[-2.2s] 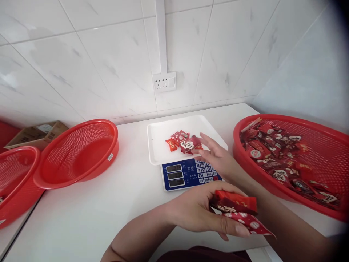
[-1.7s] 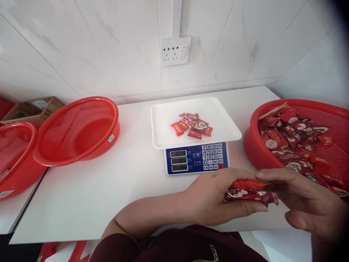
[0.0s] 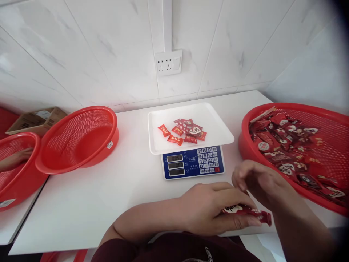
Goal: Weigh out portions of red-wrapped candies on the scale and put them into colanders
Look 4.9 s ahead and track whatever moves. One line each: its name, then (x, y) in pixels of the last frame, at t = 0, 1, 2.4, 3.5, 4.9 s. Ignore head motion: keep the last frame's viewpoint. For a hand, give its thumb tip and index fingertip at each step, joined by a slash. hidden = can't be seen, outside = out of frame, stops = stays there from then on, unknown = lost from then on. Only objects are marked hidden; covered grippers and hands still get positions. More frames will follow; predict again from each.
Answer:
red polka-dot candy packet: hidden (208, 187) (186, 143) stops
small orange-red candy: (164, 130) (164, 130) (164, 130) (157, 137) hidden
dark red candy packet with white lettering: (246, 213) (185, 183) (208, 202) (205, 203) hidden
left hand: (260, 225)/(267, 215) (202, 187)/(195, 181) (211, 210)/(208, 221) (157, 143)/(158, 139) (116, 141)/(106, 135)
right hand: (258, 176)/(239, 181) (212, 184)/(213, 187) (205, 204)/(205, 205) (205, 194)/(205, 198) unknown

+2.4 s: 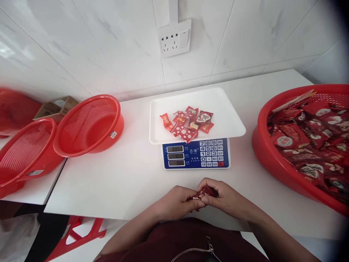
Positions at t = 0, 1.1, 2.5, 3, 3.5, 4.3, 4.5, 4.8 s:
red plastic colander: (88, 126) (88, 126) (82, 126) (99, 127) stops
red polka-dot candy packet: (186, 133) (186, 133) (186, 133) (186, 133) (163, 117) (130, 95) (125, 112) (119, 133)
small orange-red candy: (165, 119) (154, 127) hidden (196, 191) stops
dark red candy packet with white lettering: (203, 194) (202, 196) hidden (207, 209) (210, 210) (211, 213) (210, 215) (210, 216)
left hand: (204, 202)/(201, 212) (154, 133)/(155, 128) (116, 129)/(108, 124) (148, 135)/(141, 124) (207, 131)/(203, 110) (138, 96)/(132, 90) (129, 109)/(123, 100) (165, 128)/(177, 112)
right hand: (199, 196)/(200, 197) (200, 187)/(201, 190) unknown

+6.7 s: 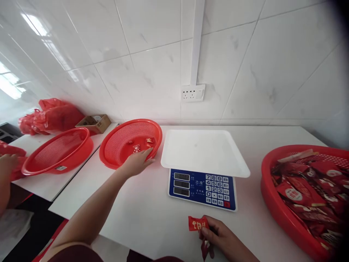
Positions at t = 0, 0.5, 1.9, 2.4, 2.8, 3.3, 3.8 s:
small orange-red candy: (198, 224) (205, 184) (180, 135) stops
dark red candy packet with white lettering: (206, 248) (208, 204) (216, 141) stops
handful of red candy packets: hidden hidden (336, 230) outside outside (222, 194) (221, 189)
left hand: (153, 156)/(152, 147) (148, 152)/(147, 142) (193, 173)/(194, 161) (192, 173)/(193, 163) (205, 187)/(210, 173) (186, 159)/(190, 150) (188, 165)/(192, 149)
right hand: (198, 225)/(199, 235) (203, 188)/(205, 197) (329, 254)/(322, 227) outside outside (212, 178)/(216, 174) (214, 172)/(219, 168)

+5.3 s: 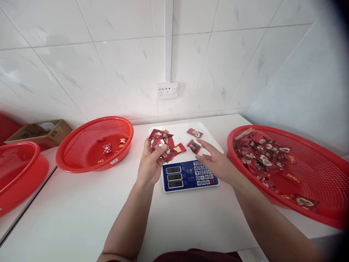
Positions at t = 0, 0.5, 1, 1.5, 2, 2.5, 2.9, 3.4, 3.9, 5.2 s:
handful of red candy packets: (161, 142) (183, 163) (182, 160) (174, 154) (170, 153) (167, 152) (185, 164) (156, 147) hidden (178, 144)
small dark candy packet: (194, 146) (189, 141) stops
dark red candy packet with pale picture: hidden (202, 154) (189, 151) (189, 151) (189, 151) (189, 151) (189, 151) hidden hidden hidden
left hand: (168, 144)/(160, 135) (190, 168)/(188, 147) (192, 166)/(186, 156) (178, 150)/(178, 148) (172, 151)/(172, 143) (172, 152)/(173, 142) (190, 166)/(194, 155) (159, 148)/(159, 133) (205, 220)/(252, 209) (178, 143)/(176, 137)
right hand: (197, 152)/(196, 138) (206, 148)/(203, 148) (192, 171)/(187, 156) (204, 158)/(204, 151) (202, 157)/(199, 151) (204, 160)/(199, 156) (197, 172)/(190, 165) (200, 159)/(198, 149) (208, 210)/(210, 218) (203, 212)/(192, 205)

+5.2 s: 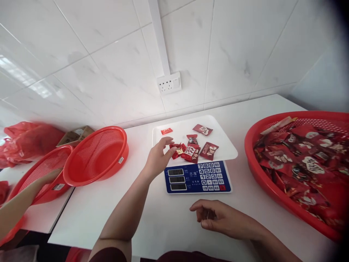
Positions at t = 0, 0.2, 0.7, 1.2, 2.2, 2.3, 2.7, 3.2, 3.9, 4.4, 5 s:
red plastic colander: (96, 156) (96, 156) (96, 156) (96, 156) (96, 156) (96, 156) (96, 156) (104, 157) (110, 157) stops
small orange-red candy: (166, 131) (166, 131) (168, 132) (166, 133) (169, 161) (191, 196) (203, 217) (201, 214) (200, 212) stops
red candy packet with yellow picture: (179, 151) (179, 151) (179, 151) (179, 151) (179, 151) (179, 151) (179, 151) (179, 151) (179, 151) (178, 150) (148, 157)
left hand: (173, 147)/(173, 139) (167, 138)/(168, 131) (169, 135)/(167, 127) (166, 136)/(167, 129) (168, 155)/(170, 158) (187, 192)/(191, 193) (167, 176)/(165, 168) (132, 160)/(128, 159) (179, 157)/(181, 145) (181, 154)/(181, 145) (145, 137)/(140, 130)
right hand: (199, 224)/(190, 212) (199, 218)/(191, 211) (197, 223)/(189, 215) (197, 218)/(188, 212) (196, 220)/(187, 207) (198, 229)/(185, 203) (193, 221)/(184, 211) stops

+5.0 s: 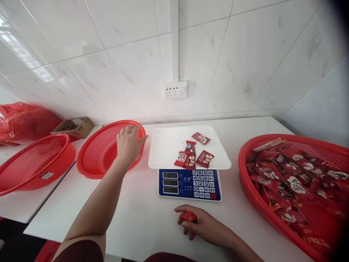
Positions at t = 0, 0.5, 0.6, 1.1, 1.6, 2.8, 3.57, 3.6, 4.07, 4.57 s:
dark red candy packet with white lettering: (201, 138) (201, 138) (201, 138) (201, 138) (201, 138) (206, 141) (180, 134) (178, 133) (163, 129) hidden
red candy packet with yellow picture: (139, 156) (114, 158) stops
maroon candy packet: (204, 159) (204, 159) (204, 159) (204, 159) (204, 159) (203, 158) (200, 159) (200, 158) (164, 139) hidden
dark red candy packet with pale picture: (190, 162) (190, 162) (190, 162) (190, 162) (189, 169) (102, 157) stops
red candy packet with white characters: (182, 159) (186, 157) (184, 156) (178, 155) hidden (123, 151) stops
left hand: (147, 135)/(143, 128) (193, 166)/(193, 160) (188, 158)/(189, 155) (181, 155)/(182, 151) (182, 170)/(192, 168) (217, 153)/(210, 142) (210, 152)/(207, 146) (210, 152)/(206, 146) (168, 131)/(164, 126) (135, 160)/(132, 149)

